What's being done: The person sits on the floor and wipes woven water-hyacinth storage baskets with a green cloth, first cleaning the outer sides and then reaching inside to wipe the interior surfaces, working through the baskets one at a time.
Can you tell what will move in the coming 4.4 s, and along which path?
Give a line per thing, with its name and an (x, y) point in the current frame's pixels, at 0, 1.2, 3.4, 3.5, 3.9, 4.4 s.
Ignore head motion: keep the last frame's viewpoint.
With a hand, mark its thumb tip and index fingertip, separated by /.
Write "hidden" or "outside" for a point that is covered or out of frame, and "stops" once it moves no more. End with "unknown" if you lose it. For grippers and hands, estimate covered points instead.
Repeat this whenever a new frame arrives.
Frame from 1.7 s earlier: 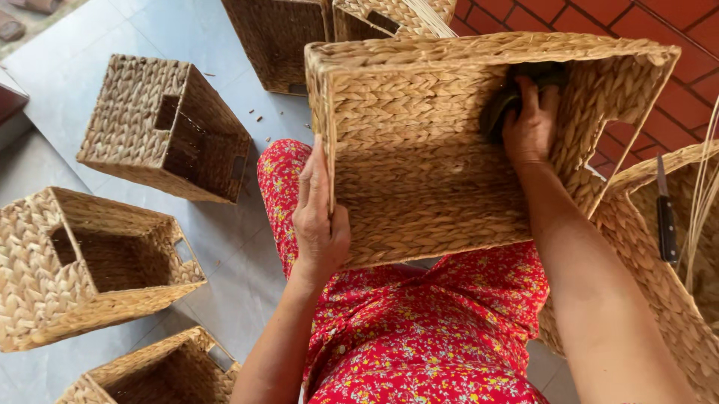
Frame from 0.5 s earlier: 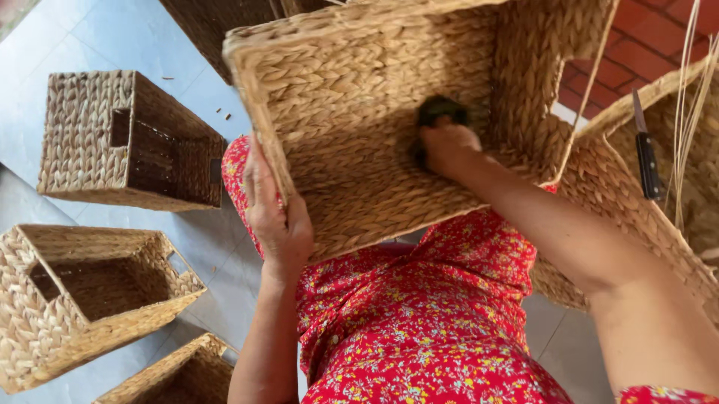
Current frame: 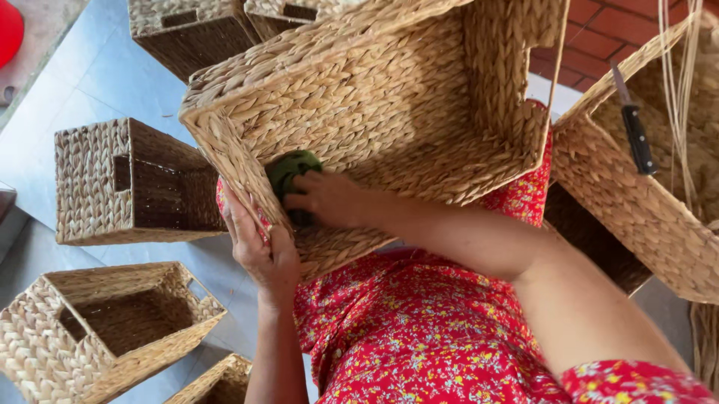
large woven water-hyacinth basket: (376, 123) (381, 124) (423, 94) (424, 93) (429, 91) (391, 109)
green cloth: (292, 180) (398, 68) (401, 42) (400, 42) (400, 47) (307, 102)
right hand: (314, 212)/(292, 203) (410, 68)/(400, 28) (402, 60)/(403, 25) (402, 60)/(403, 24) (393, 54)/(402, 20) (302, 158)/(278, 131)

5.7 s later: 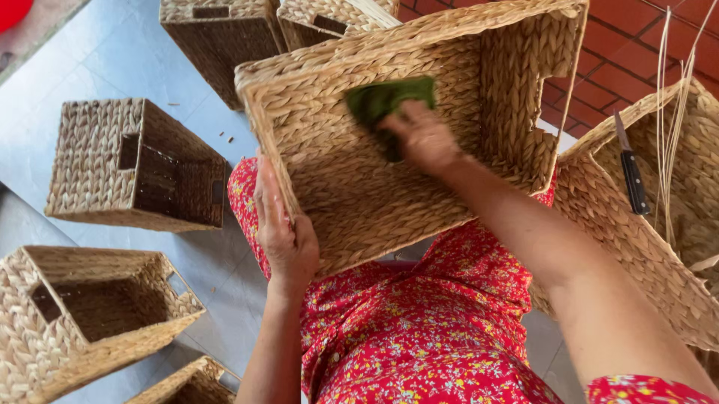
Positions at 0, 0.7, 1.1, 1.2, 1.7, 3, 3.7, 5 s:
large woven water-hyacinth basket: (404, 135) (426, 127) (394, 127) (377, 126) (386, 131) (407, 150) (383, 145) (373, 170)
green cloth: (388, 108) (349, 176) (390, 169) (431, 157) (362, 216) (435, 207) (352, 246) (351, 228)
left hand: (289, 218)/(266, 164) (301, 208)/(276, 152) (307, 205)/(270, 157) (308, 202)/(273, 159) (310, 195)/(310, 176) (299, 225)/(313, 204) (295, 229)/(305, 205) (295, 267)/(303, 269)
right hand: (415, 134)/(387, 118) (338, 207)/(326, 189) (420, 189)/(407, 170) (459, 173)/(446, 155) (367, 222)/(349, 194) (465, 242)/(444, 219) (372, 293)/(351, 292) (355, 279)/(339, 247)

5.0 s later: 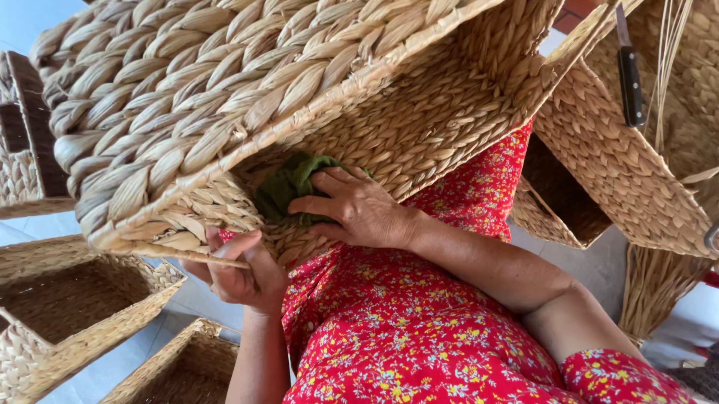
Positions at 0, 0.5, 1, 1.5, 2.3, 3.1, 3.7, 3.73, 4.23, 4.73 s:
large woven water-hyacinth basket: (315, 107) (305, 114) (302, 116) (300, 112) (282, 121) (280, 118) (276, 120) (275, 120) (313, 109) (376, 44)
green cloth: (294, 185) (284, 155) stops
left hand: (243, 235)/(251, 237) (243, 239)/(250, 244) (238, 249)/(248, 244) (237, 249)/(246, 242) (215, 254)/(216, 251) (398, 183)/(412, 161) (393, 161)/(413, 154) (393, 161)/(412, 154) (241, 242)/(227, 242) (230, 186)/(197, 164)
right hand: (316, 236)/(289, 206) (434, 163)/(425, 146) (463, 125)/(456, 119) (467, 134)/(451, 126) (669, 92)/(653, 82) (493, 124)/(518, 89) (487, 130)/(511, 98) (487, 129)/(511, 98) (498, 125)/(524, 94) (417, 103)/(410, 90)

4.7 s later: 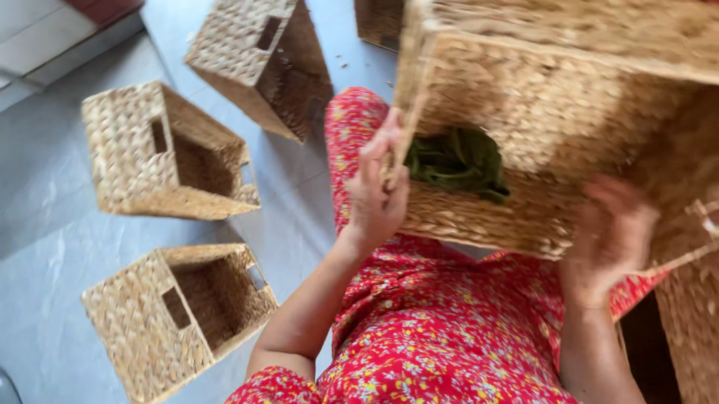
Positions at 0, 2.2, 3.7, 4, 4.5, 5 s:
large woven water-hyacinth basket: (562, 135) (149, 87) (161, 77) stops
green cloth: (458, 163) (555, 111) (509, 81) (513, 88) (620, 126) outside
small woven water-hyacinth basket: (380, 22) (380, 22) outside outside outside (553, 157)
left hand: (396, 166)/(391, 135) (127, 58)/(102, 33) outside outside (353, 1)/outside (467, 88)/(465, 86)
right hand: (583, 200)/(587, 186) (588, 117)/(586, 104) (513, 120)/(507, 115) (529, 107)/(519, 100) (683, 140)/(664, 121) outside

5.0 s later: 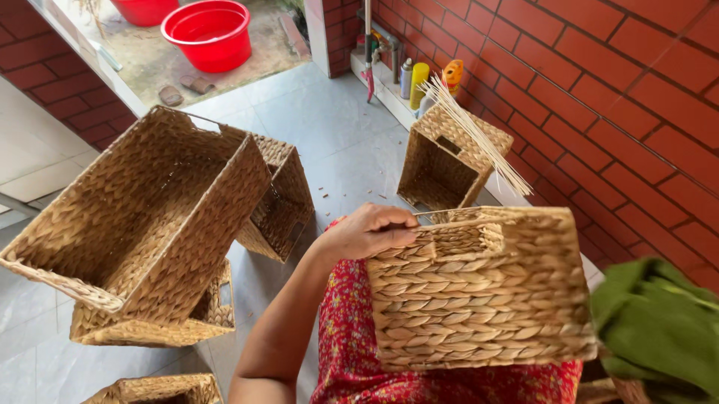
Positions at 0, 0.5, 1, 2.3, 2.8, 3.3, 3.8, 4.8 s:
green cloth: (657, 325) (580, 284) (398, 306) (575, 328) (400, 318) (538, 349) (457, 341) (582, 330)
small woven water-hyacinth basket: (477, 286) (489, 284) (488, 286) (488, 291) (497, 291) stops
left hand: (414, 237)/(414, 234) (443, 235)/(440, 236) (417, 251)/(417, 251) (457, 253)/(453, 253) (459, 255)/(453, 252) (456, 244)/(458, 247) (456, 243)/(459, 245) (455, 238)/(462, 241)
right hand: (712, 339)/outside (523, 323)/(570, 289) (384, 362)/(371, 332) (556, 360)/(561, 339) (411, 373)/(392, 345) (511, 392)/(523, 370) (467, 391)/(461, 362) (571, 360)/(578, 344)

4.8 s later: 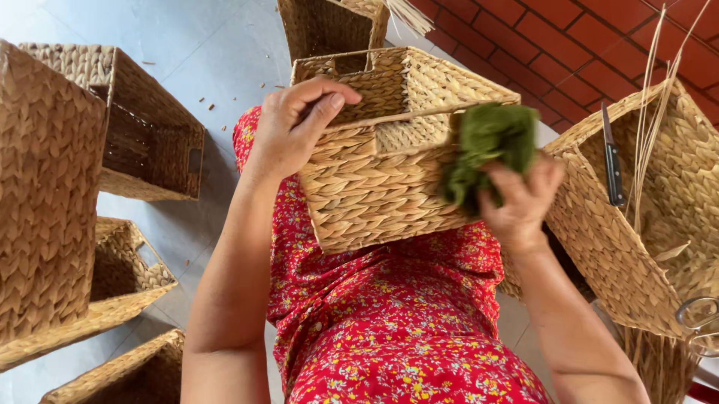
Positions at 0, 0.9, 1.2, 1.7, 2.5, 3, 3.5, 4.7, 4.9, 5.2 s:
green cloth: (490, 153) (513, 160) (384, 208) (474, 202) (422, 190) (392, 186) (446, 183) (435, 184) (315, 229) (423, 205)
left hand: (342, 96)/(352, 98) (352, 97)/(359, 97) (342, 88)/(346, 93) (346, 94)/(353, 98) (339, 80)/(349, 79) (331, 81)/(341, 81) (340, 92)/(350, 96) (335, 90)/(345, 98) (335, 88)/(343, 94) (337, 96)/(346, 101)
right hand: (484, 184)/(488, 167) (498, 197)/(507, 180) (389, 253)/(376, 233) (464, 242)/(469, 219) (428, 215)/(433, 193) (372, 229)/(364, 214) (435, 219)/(432, 202) (423, 226)/(418, 206) (329, 261)/(314, 259) (430, 240)/(426, 224)

